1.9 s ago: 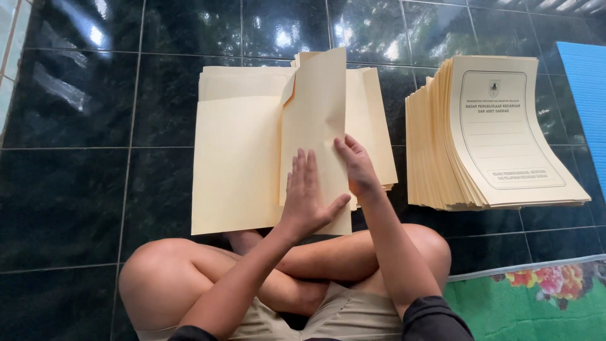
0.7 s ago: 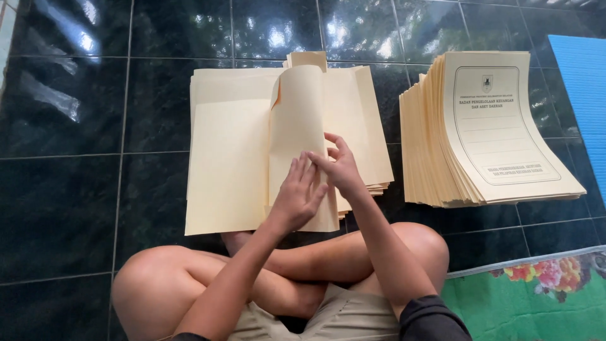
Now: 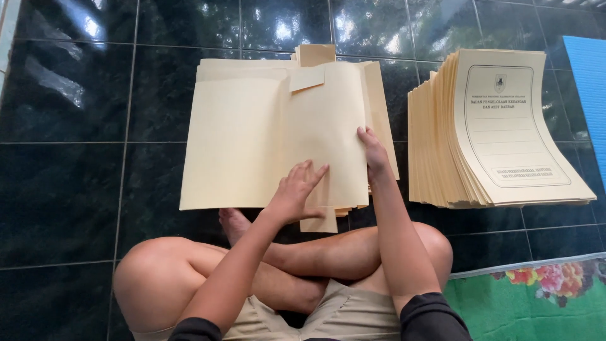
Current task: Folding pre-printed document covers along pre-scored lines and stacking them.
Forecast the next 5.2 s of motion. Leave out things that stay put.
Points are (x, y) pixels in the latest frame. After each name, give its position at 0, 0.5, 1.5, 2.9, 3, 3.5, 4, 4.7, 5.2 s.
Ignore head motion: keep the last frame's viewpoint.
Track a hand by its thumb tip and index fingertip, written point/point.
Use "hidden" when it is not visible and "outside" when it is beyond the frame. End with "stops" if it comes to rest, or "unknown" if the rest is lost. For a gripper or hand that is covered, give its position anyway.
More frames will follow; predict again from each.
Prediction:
cream printed document cover: (282, 142) (281, 141) (278, 138) (276, 138) (275, 138) (279, 138) (286, 136) (293, 123) (289, 122)
left hand: (323, 217)/(327, 163) (319, 209)/(329, 160) (307, 197)/(308, 170) (308, 194)/(306, 170) (308, 195)/(306, 170) (311, 195)/(309, 170) (288, 199)/(299, 169) (303, 179)/(306, 168) (308, 188)/(305, 172)
right hand: (362, 129)/(359, 125) (364, 129)/(365, 125) (298, 118)/(310, 103) (275, 87)/(291, 76) (283, 91)/(295, 80) (324, 136)/(330, 121) (363, 164)/(391, 153) (388, 136)/(394, 128) (438, 109)/(424, 118)

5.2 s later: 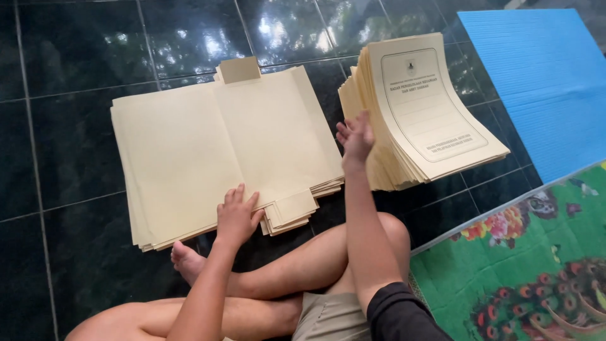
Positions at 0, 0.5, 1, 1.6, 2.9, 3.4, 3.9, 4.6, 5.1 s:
cream printed document cover: (428, 109) (428, 109) (428, 109) (434, 97) (391, 129) (246, 151) (242, 130) (242, 138) (263, 131)
left hand: (262, 212)/(256, 195) (265, 207)/(258, 194) (289, 193)/(292, 178) (300, 189)/(301, 173) (290, 190)/(293, 179) (228, 184)/(228, 177) (219, 183)/(197, 166) (270, 206)/(225, 161) (259, 197)/(205, 153)
right hand: (367, 109)/(358, 118) (403, 127)/(381, 125) (391, 122)/(378, 119) (418, 161)/(424, 150) (355, 178)/(348, 185) (271, 165)/(278, 153) (309, 152)/(293, 148) (263, 191)/(276, 165) (300, 178)/(302, 163)

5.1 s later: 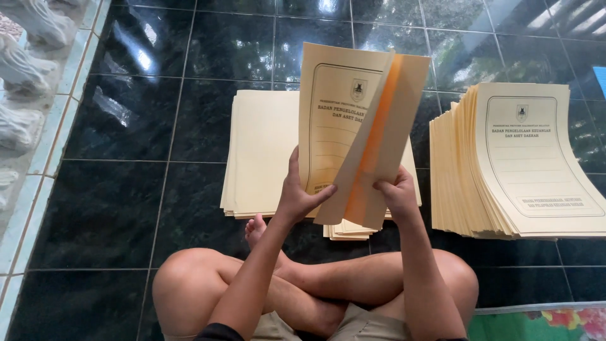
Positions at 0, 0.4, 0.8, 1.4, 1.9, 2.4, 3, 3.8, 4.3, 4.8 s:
cream printed document cover: (350, 137) (360, 137) (358, 134) (345, 138) (333, 162) (327, 166) (329, 161) (309, 159) stops
left hand: (338, 190)/(301, 143) (332, 186)/(330, 180) (316, 179)/(325, 178) (300, 167)/(306, 166) (284, 167)/(268, 146) (366, 233)/(360, 196) (353, 242)/(364, 189) (356, 232)/(353, 200) (343, 230)/(348, 207) (339, 227)/(348, 209)
right hand: (375, 186)/(380, 172) (385, 187)/(390, 175) (382, 165)/(422, 156) (414, 163)/(405, 163) (399, 165)/(398, 159) (398, 163)/(397, 154) (402, 165)/(397, 159) (370, 178)/(381, 171) (328, 143)/(340, 130) (322, 124)/(338, 113)

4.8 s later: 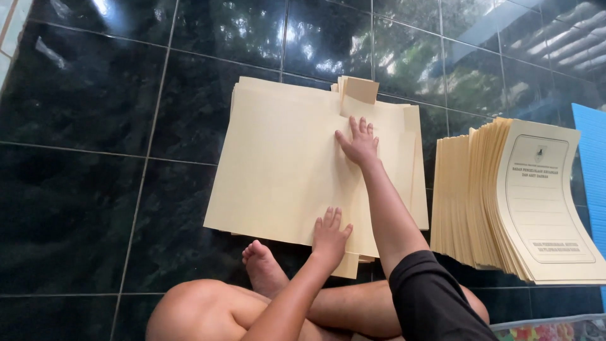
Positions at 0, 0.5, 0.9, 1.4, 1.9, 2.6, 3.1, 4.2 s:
cream printed document cover: (312, 166) (345, 201) (398, 258) (445, 281) (509, 280) (454, 252) outside outside
left hand: (340, 246)/(349, 226) (341, 249)/(350, 223) (341, 251)/(346, 224) (305, 247)/(330, 216) (318, 230)/(326, 210) (315, 226)/(324, 206) (331, 229)/(335, 212) (503, 234)/(481, 231)
right hand: (335, 130)/(351, 119) (352, 160)/(367, 144) (376, 209)/(393, 194) (401, 205)/(410, 195) (421, 196)/(431, 184) (409, 205)/(420, 194) (469, 192)/(488, 183) (511, 254)/(510, 263)

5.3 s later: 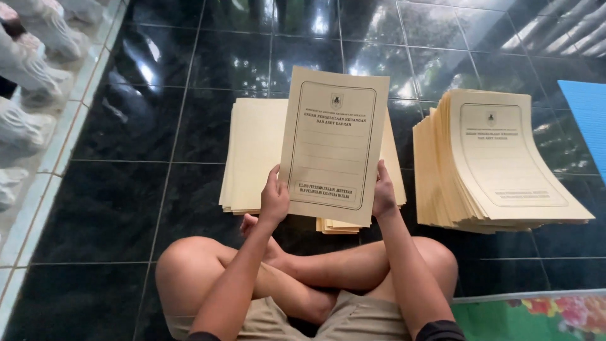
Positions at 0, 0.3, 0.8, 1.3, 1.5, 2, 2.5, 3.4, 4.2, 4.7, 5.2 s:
cream printed document cover: (333, 147) (332, 151) (329, 148) (316, 153) (308, 157) (293, 162) (292, 160) (293, 162) (285, 164) stops
left hand: (284, 185)/(279, 167) (324, 194)/(293, 168) (343, 212)/(326, 186) (270, 170)/(273, 172) (255, 174)/(251, 167) (306, 194)/(302, 175) (324, 220)/(335, 194) (335, 228)/(339, 200) (343, 231)/(337, 195) (324, 206)/(321, 182) (322, 204)/(318, 181)
right hand: (384, 161)/(364, 160) (365, 169)/(352, 161) (348, 183)/(345, 163) (375, 178)/(376, 164) (372, 177)/(378, 164) (366, 169)/(374, 163) (371, 168)/(377, 157) (367, 172)/(370, 163) (373, 177)/(378, 164) (331, 179)/(331, 168) (300, 142)/(310, 127)

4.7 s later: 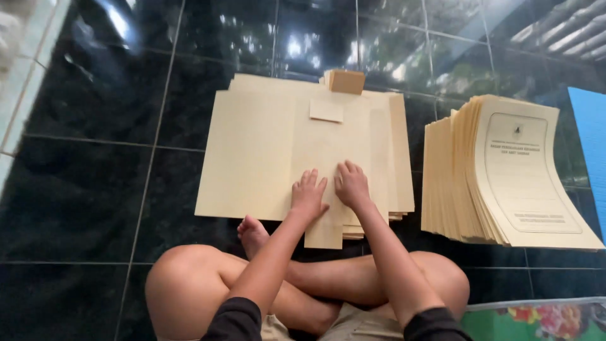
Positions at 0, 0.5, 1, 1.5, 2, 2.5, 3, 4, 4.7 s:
cream printed document cover: (292, 159) (288, 152) (275, 149) (289, 153) (290, 153) (287, 160) (299, 161) (341, 159) (341, 159)
left hand: (327, 206)/(325, 180) (325, 205)/(323, 179) (325, 204)/(324, 178) (325, 206)/(323, 180) (321, 205)/(318, 179) (319, 210)/(316, 183) (285, 223)/(309, 195) (338, 209)/(337, 192) (487, 222)/(473, 217)
right hand: (336, 178)/(338, 165) (308, 134)/(320, 117) (297, 113)/(315, 97) (316, 117)/(337, 106) (306, 108)/(320, 98) (349, 177)/(363, 161) (375, 193)/(386, 181) (415, 185)/(430, 175) (511, 246)/(510, 236)

